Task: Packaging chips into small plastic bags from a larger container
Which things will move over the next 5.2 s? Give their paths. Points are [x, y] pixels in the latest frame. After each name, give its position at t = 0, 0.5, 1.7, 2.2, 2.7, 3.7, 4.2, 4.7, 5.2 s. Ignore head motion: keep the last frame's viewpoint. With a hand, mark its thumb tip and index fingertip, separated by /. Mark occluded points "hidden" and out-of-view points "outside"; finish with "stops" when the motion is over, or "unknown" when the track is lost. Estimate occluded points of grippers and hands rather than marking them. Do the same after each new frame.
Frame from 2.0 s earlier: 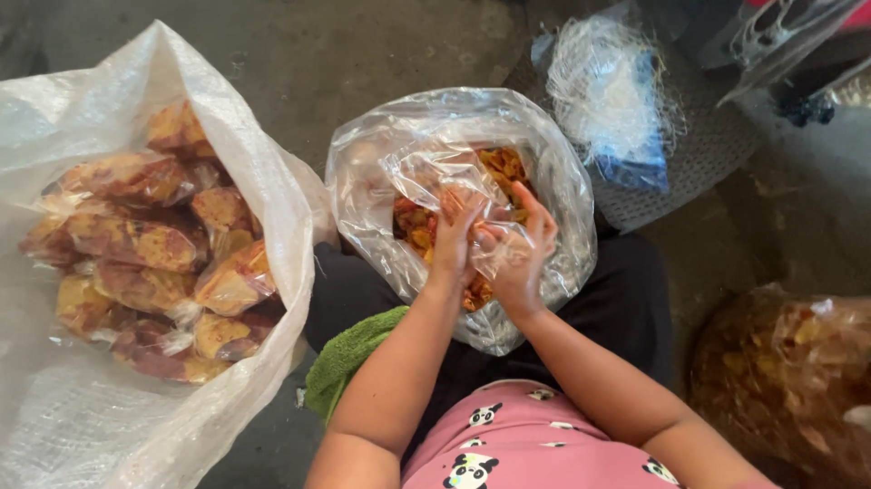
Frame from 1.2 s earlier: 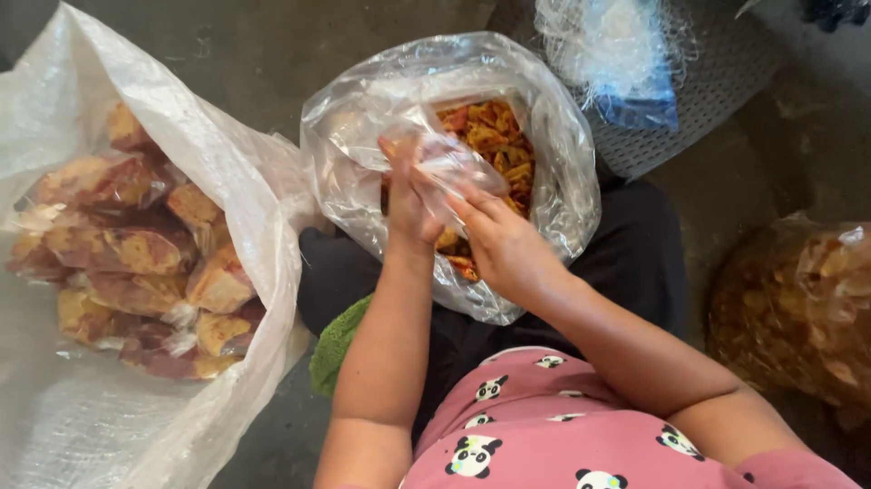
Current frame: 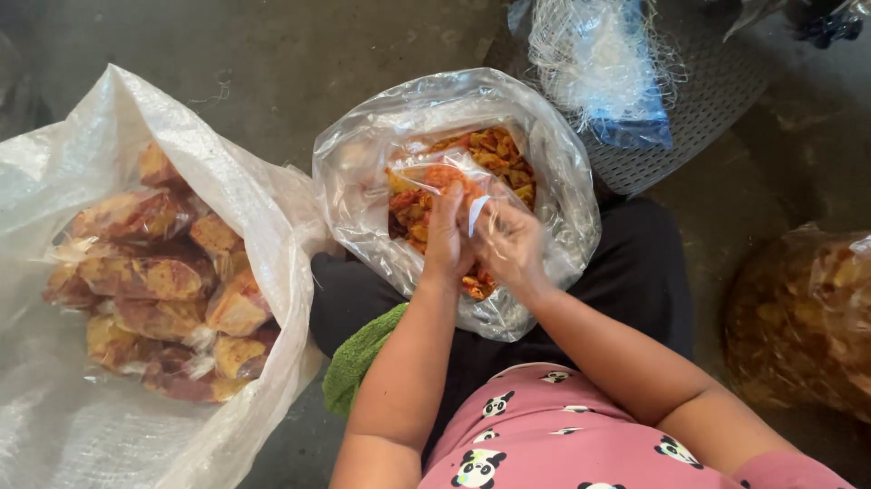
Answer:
small clear plastic bag: [459, 201] [471, 201] [423, 194] [448, 189] [446, 194] [473, 203] [480, 213] [453, 189] [402, 180]
orange seasoned chip: hidden hidden [487, 204] [490, 213] [412, 180] [431, 176] [442, 175] hidden hidden
left hand: [465, 181]/[461, 176] [466, 186]/[466, 183] [356, 166]/[389, 160] [382, 167]/[413, 168] [411, 169]/[427, 162] [433, 183]/[450, 179] [450, 188]/[466, 187] [424, 176]/[428, 170] [359, 168]/[355, 167]
right hand: [467, 212]/[464, 202] [460, 217]/[463, 216] [496, 198]/[495, 184] [504, 232]/[499, 204] [443, 214]/[430, 177] [460, 237]/[452, 185] [471, 242]/[463, 205] [437, 207]/[426, 173] [502, 193]/[476, 193]

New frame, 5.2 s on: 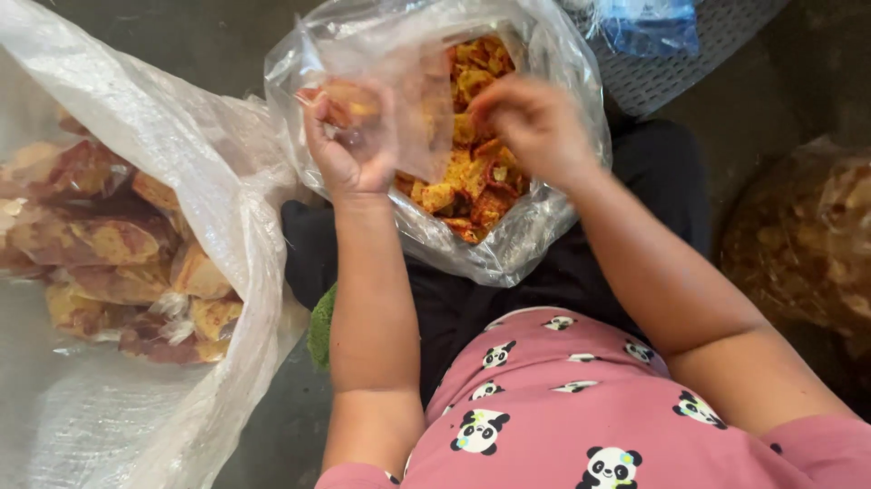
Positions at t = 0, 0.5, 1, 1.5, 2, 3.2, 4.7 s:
small clear plastic bag: [381, 111] [370, 108] [395, 114] [413, 111] [418, 120] [468, 126] [485, 148]
large yellow seasoned chip: [463, 179] [441, 187] [534, 125] [521, 124] [508, 121] [461, 126] [450, 137]
left hand: [328, 99]/[322, 97] [335, 101]/[338, 90] [336, 100]/[355, 91] [344, 98]/[353, 91] [349, 116]/[370, 90] [416, 120]/[418, 111] [408, 128]/[436, 114]
right hand: [503, 124]/[473, 125] [462, 171]/[454, 157] [546, 120]/[547, 100] [527, 146]/[533, 115] [527, 129]/[562, 137] [473, 149]/[523, 118] [496, 159]/[488, 141]

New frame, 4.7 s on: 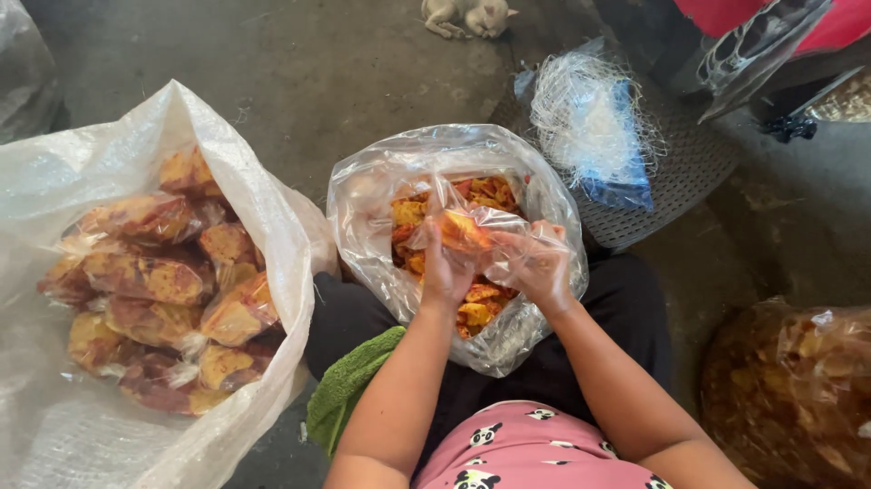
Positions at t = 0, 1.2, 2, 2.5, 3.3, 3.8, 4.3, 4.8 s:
small clear plastic bag: [490, 242] [416, 216] [378, 198] [394, 201] [410, 206] [416, 206] [419, 206] [429, 201]
yellow chip with red edge: hidden hidden hidden hidden hidden [492, 233] [491, 220] [518, 203]
left hand: [434, 218]/[455, 213] [369, 200]/[386, 194] [333, 178]/[353, 182] [341, 179]/[361, 178] [355, 180]/[374, 178] [355, 184]/[374, 180] [361, 183]/[381, 177] [371, 181]/[394, 183]
right hand: [497, 251]/[492, 237] [545, 202]/[534, 194] [459, 249]/[455, 241] [511, 215]/[500, 184] [487, 281]/[485, 262] [501, 236]/[494, 221] [505, 230]/[493, 201] [537, 228]/[563, 197]

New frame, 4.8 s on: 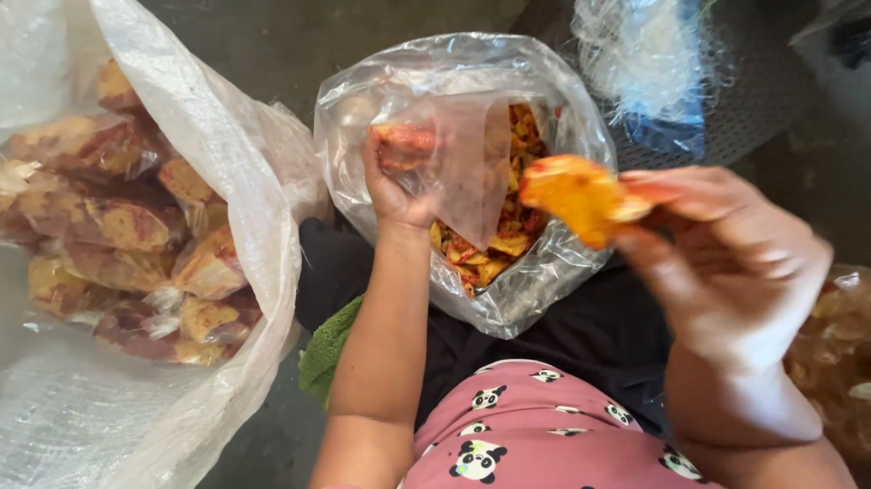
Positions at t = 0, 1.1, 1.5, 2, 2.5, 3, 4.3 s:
small clear plastic bag: [446, 156] [468, 186] [510, 191] [517, 197] [657, 314] [727, 342] [759, 342]
yellow chip with red edge: [580, 197] [473, 201] [529, 183] [539, 200] [659, 306] [720, 329] [731, 323]
left hand: [374, 128]/[404, 130] [395, 150]/[414, 138] [430, 161]/[443, 146] [432, 165]/[452, 145] [584, 254]/[584, 205] [702, 301]/[700, 298] [751, 307]/[754, 306]
right hand: [601, 233]/[648, 198] [512, 213]/[501, 212] [536, 201]/[539, 210] [553, 212]/[550, 217] [689, 337]/[674, 326] [736, 361]/[737, 348] [744, 339]/[731, 324]

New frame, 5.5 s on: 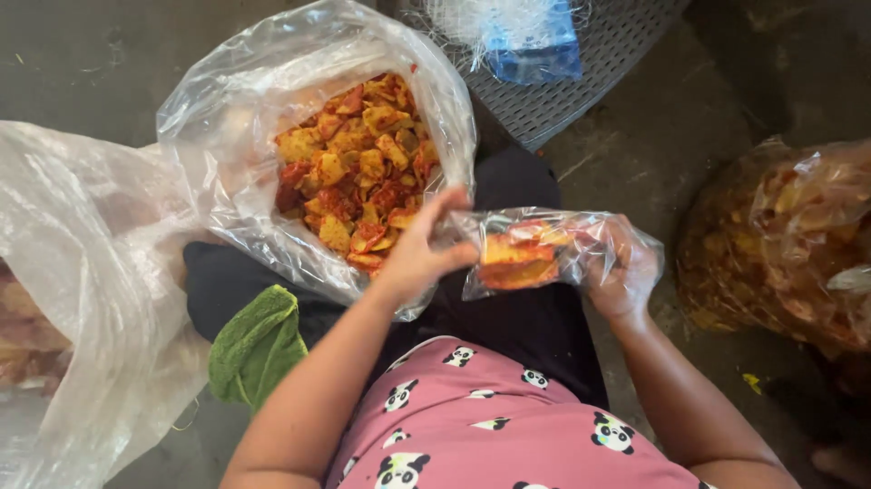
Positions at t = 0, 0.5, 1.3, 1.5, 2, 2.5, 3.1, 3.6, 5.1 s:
small clear plastic bag: [551, 251] [542, 281] [537, 286] [540, 289] [552, 293] [559, 307] [545, 288] [532, 284] [359, 194]
left hand: [487, 257]/[466, 181] [511, 308]/[503, 218] [510, 332]/[494, 232] [510, 324]/[502, 239] [515, 321]/[505, 241] [528, 323]/[527, 271] [520, 342]/[501, 232] [497, 302]/[487, 230] [265, 243]/[340, 171]
right hand: [583, 237]/[585, 242] [549, 258]/[561, 260] [550, 288]/[561, 267] [548, 295]/[564, 266] [585, 281]/[590, 284] [563, 307]/[567, 302] [558, 280]/[559, 277] [538, 287]/[539, 284] [286, 39]/[342, 115]

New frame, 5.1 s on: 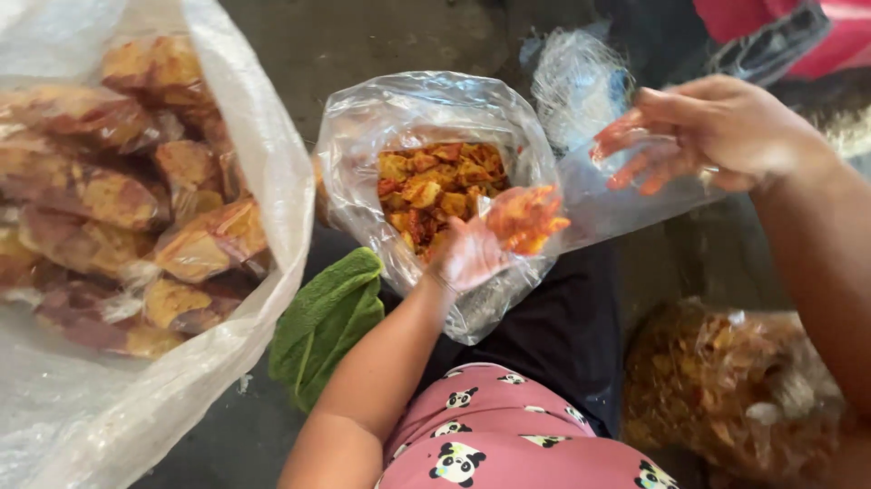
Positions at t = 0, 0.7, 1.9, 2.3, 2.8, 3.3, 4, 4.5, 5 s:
small clear plastic bag: [578, 204] [571, 231] [549, 222] [543, 199] [542, 183] [489, 169] [485, 205] [458, 185] [407, 134]
left hand: [457, 219]/[519, 189] [510, 250]/[510, 181] [505, 230]/[499, 182] [474, 197]/[491, 179] [399, 172]/[481, 164] [392, 183]/[435, 137] [421, 180]/[433, 164] [402, 167]/[422, 170] [343, 114]/[372, 110]
right hand: [634, 99]/[614, 150] [652, 200]/[565, 206] [642, 188]/[544, 202] [635, 176]/[565, 175] [582, 147]/[546, 164] [598, 148]/[546, 150] [480, 288]/[462, 183] [553, 224]/[500, 166] [505, 184]/[491, 179]

